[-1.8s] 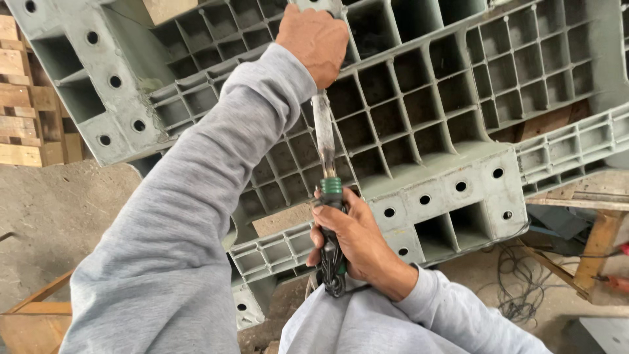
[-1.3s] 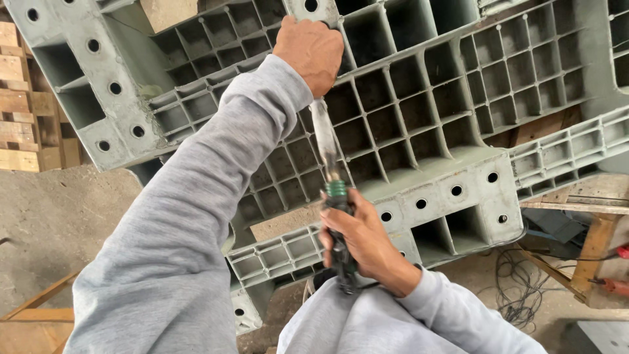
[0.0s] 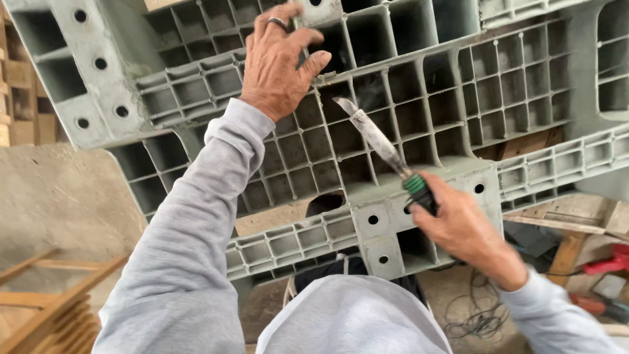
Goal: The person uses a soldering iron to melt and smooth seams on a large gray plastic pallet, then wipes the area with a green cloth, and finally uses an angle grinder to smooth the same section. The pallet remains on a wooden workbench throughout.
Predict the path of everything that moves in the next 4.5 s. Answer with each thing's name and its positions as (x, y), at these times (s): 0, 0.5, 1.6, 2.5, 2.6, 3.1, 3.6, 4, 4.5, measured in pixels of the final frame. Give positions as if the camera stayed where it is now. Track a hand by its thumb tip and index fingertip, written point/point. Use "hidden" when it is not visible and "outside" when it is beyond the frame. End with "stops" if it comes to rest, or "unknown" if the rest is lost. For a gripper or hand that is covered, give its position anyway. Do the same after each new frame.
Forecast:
soldering iron with green and black handle: (403, 171) (427, 131) (412, 107) (412, 106) (412, 107) (420, 108) (426, 107) (420, 106) (415, 107)
left hand: (331, 59)/(315, 40) (336, 46)/(293, 1) (326, 67)/(290, 0) (321, 69)/(292, 1) (322, 69)/outside (322, 70)/(292, 2) stops
right hand: (412, 205)/(413, 174) (455, 154)/(442, 116) (437, 125)/(424, 92) (437, 123)/(426, 92) (435, 125)/(425, 94) (440, 127)/(433, 95) (447, 126)/(439, 93) (440, 125)/(433, 92) (436, 125)/(429, 94)

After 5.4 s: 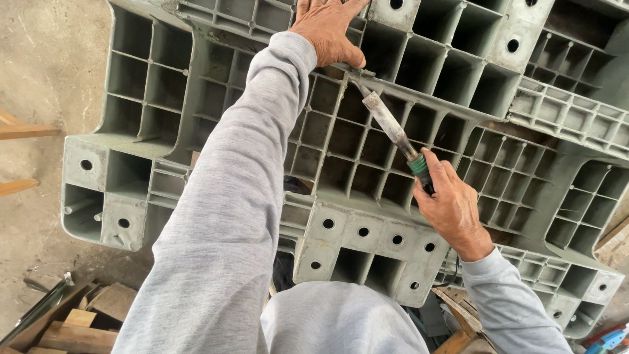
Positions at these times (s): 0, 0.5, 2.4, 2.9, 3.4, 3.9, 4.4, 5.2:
soldering iron with green and black handle: (411, 154) (410, 148) (409, 147) (419, 151) (421, 150) (388, 176) (355, 164) (366, 183)
right hand: (417, 180)/(426, 148) (416, 172)/(427, 140) (416, 170)/(424, 141) (424, 177)/(433, 146) (424, 177)/(431, 145) (381, 210)/(381, 183) (337, 194)/(339, 176) (358, 215)/(377, 184)

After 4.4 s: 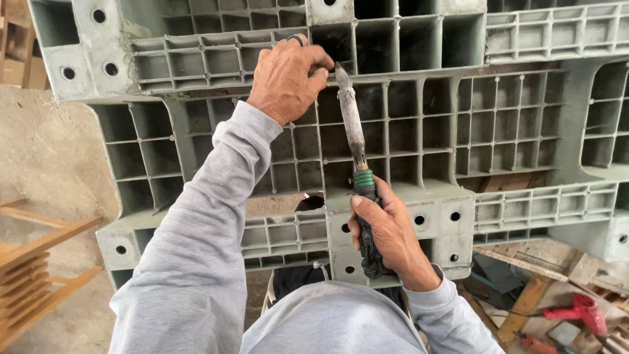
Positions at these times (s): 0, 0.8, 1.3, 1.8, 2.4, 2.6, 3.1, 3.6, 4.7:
soldering iron with green and black handle: (361, 165) (378, 176) (408, 135) (445, 167) outside outside outside outside outside
left hand: (323, 73)/(324, 71) (314, 69)/(314, 73) (314, 68)/(314, 75) (310, 102)/(311, 98) (551, 283)/(547, 278) (621, 289)/(617, 284) outside outside outside
right hand: (355, 200)/(352, 180) (383, 209)/(390, 173) (428, 172)/(425, 124) (447, 199)/(461, 159) (607, 328)/outside outside outside outside outside

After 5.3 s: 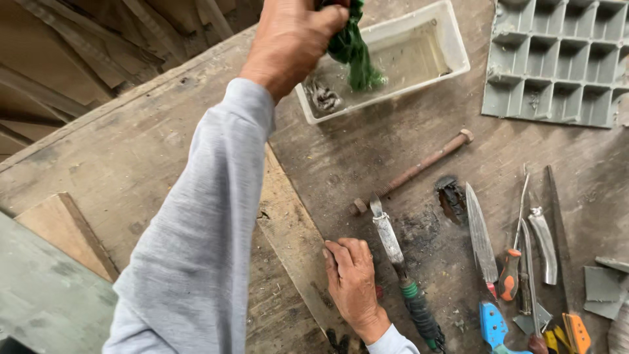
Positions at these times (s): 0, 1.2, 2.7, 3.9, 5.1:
green cloth: (354, 47) (382, 85) outside outside outside
left hand: (335, 12)/(332, 3) (369, 78)/(363, 86) outside outside outside
right hand: (325, 253)/(327, 242) (386, 88)/(374, 83) outside outside outside

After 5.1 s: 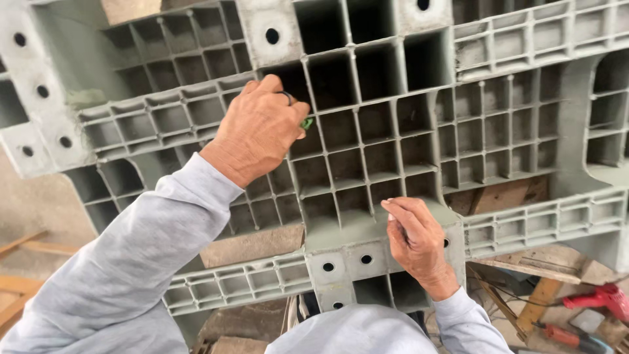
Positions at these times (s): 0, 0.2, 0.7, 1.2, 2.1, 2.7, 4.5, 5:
green cloth: (306, 124) (305, 124) (304, 119) (297, 120) (421, 237) outside hidden hidden
left hand: (302, 133)/(290, 118) (292, 123)/(289, 121) (303, 120)/(291, 112) (291, 120)/(289, 113) (422, 228)/(421, 213) outside outside/(595, 348) outside/(626, 332)
right hand: (392, 211)/(385, 201) (392, 213)/(386, 200) (394, 210)/(388, 199) (397, 212)/(389, 199) (448, 269)/(451, 220) outside unknown

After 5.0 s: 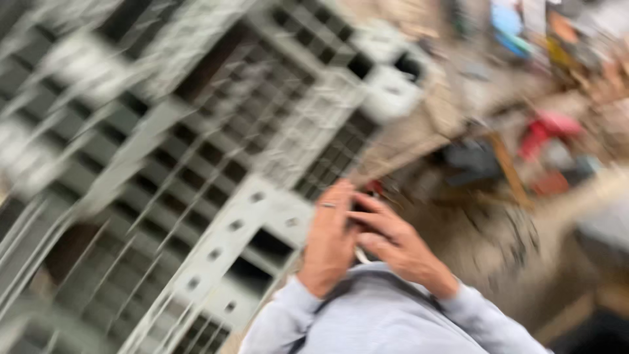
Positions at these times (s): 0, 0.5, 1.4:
orange, black and blue angle grinder: (564, 180) (564, 180) (510, 90)
left hand: (354, 222)/(347, 184) (479, 144)/(482, 118) (561, 104)/(553, 95)
right hand: (363, 232)/(349, 211) (479, 138)/(467, 136) (510, 88)/(512, 96)

